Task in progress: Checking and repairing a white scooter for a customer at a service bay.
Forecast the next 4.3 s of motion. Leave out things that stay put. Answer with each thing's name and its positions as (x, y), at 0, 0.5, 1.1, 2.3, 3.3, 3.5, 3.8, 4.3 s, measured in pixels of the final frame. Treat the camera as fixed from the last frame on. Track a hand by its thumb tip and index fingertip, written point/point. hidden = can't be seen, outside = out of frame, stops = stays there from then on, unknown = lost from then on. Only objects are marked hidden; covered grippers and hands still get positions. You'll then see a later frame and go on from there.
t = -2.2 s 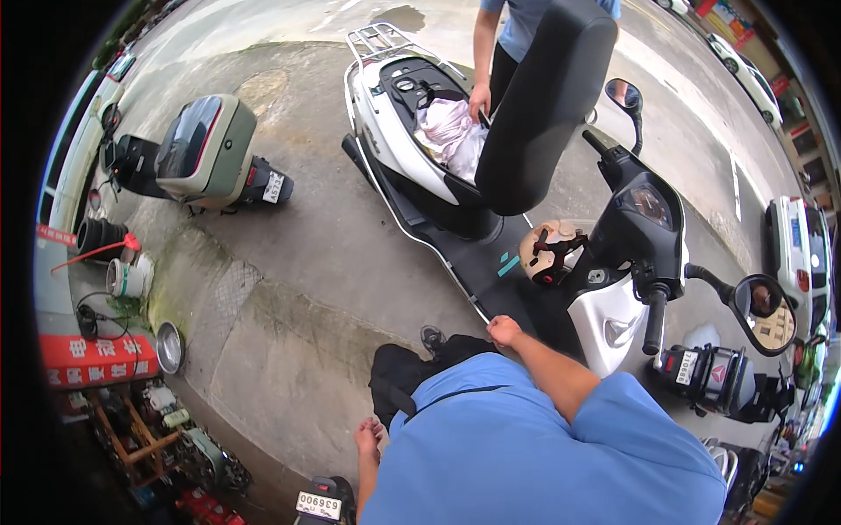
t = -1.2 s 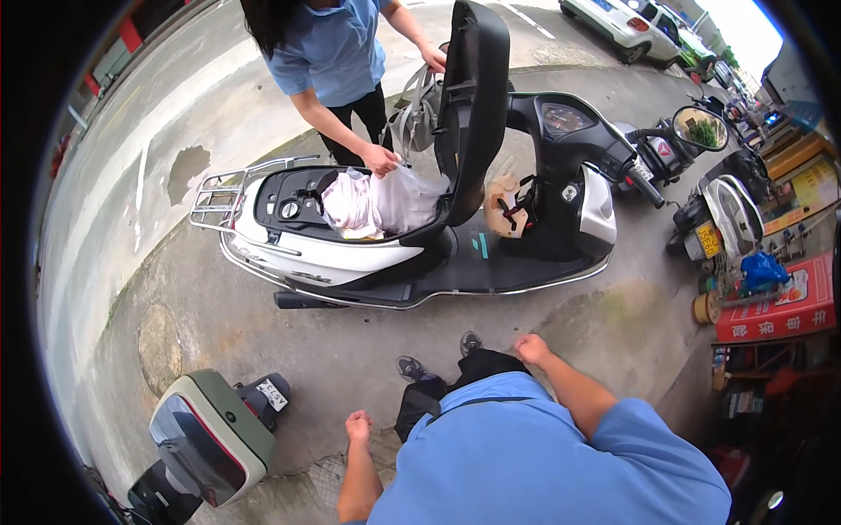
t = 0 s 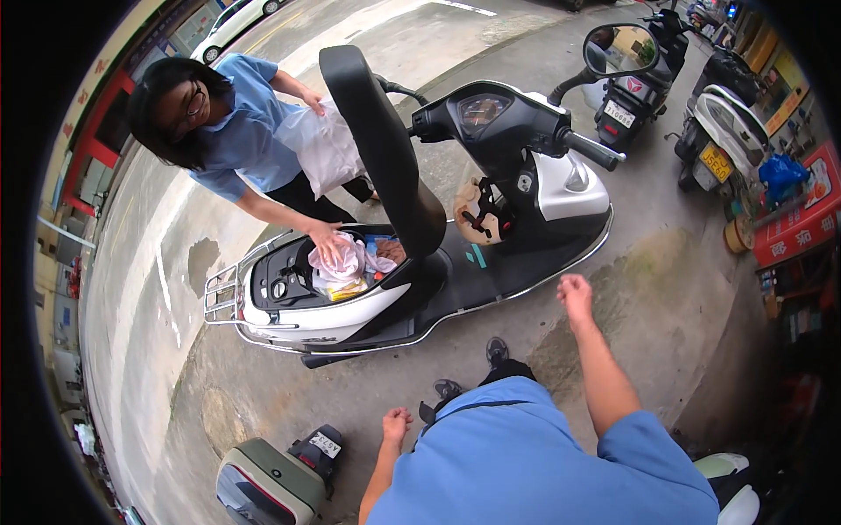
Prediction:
left hand: (405, 413)/(407, 410) (410, 413)/(410, 409) (416, 413)/(418, 410) (413, 413)/(413, 410) (427, 399)/(427, 397) (426, 404)/(426, 401) stops
right hand: (565, 281)/(562, 279) (582, 152)/(592, 147) (581, 152)/(595, 145) (574, 155)/(586, 150) (585, 149)/(592, 138) stops

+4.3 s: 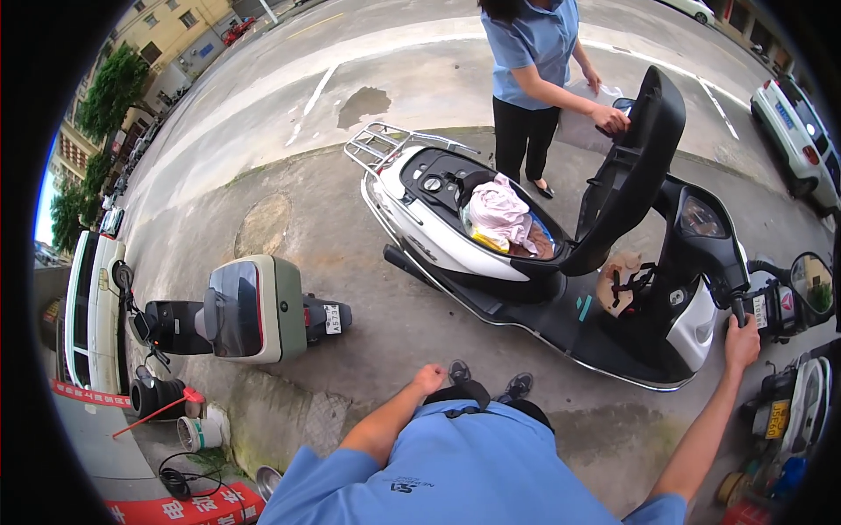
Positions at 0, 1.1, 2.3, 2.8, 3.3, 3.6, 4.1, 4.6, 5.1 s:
bunch of scooter keys with dark strap: hidden (599, 169) (599, 169) (619, 216) (735, 346) (712, 330) (661, 288) (673, 276) (684, 280)
left hand: (444, 373)/(444, 374) (456, 362)/(455, 360) (481, 272)/(467, 263) (503, 218)/(502, 232) (579, 348)/(576, 344) (598, 340)/(613, 328) (633, 327)/(626, 330) (660, 305)/(650, 308) (674, 307)/(662, 310)
right hand: (736, 317)/(747, 315) (733, 318)/(744, 316) (739, 313)/(746, 314) (739, 311)/(746, 312) (652, 322)/(642, 320) (603, 347)/(589, 356) (636, 331)/(638, 328) (751, 313)/(754, 313) (748, 319)/(745, 333)

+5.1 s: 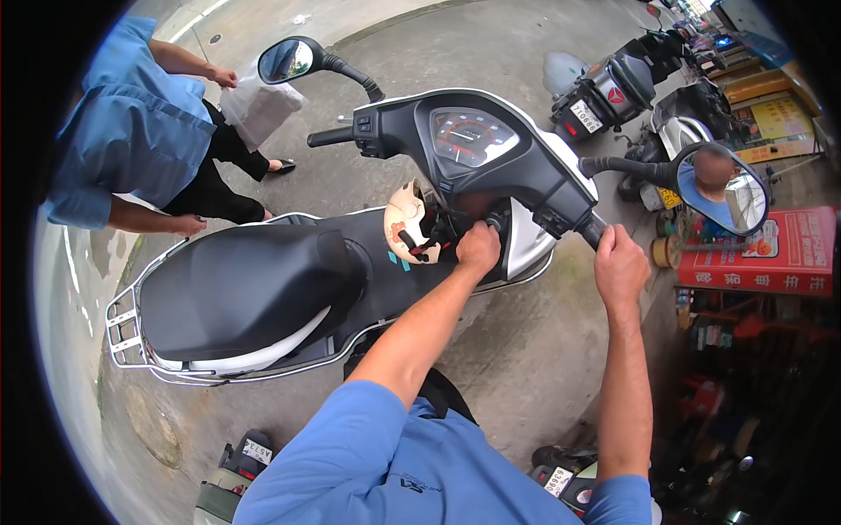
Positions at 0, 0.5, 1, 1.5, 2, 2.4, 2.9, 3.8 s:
bunch of scooter keys with dark strap: (491, 226) (495, 228) (493, 232) (492, 228) (495, 230) (510, 231) (532, 243) hidden
left hand: (495, 227)/(483, 235) (487, 236)/(480, 232) (487, 236)/(478, 232) (489, 227)/(491, 243) (488, 237)/(478, 234) (489, 228)/(492, 245) (478, 224)/(478, 239) (334, 444)/(332, 442)

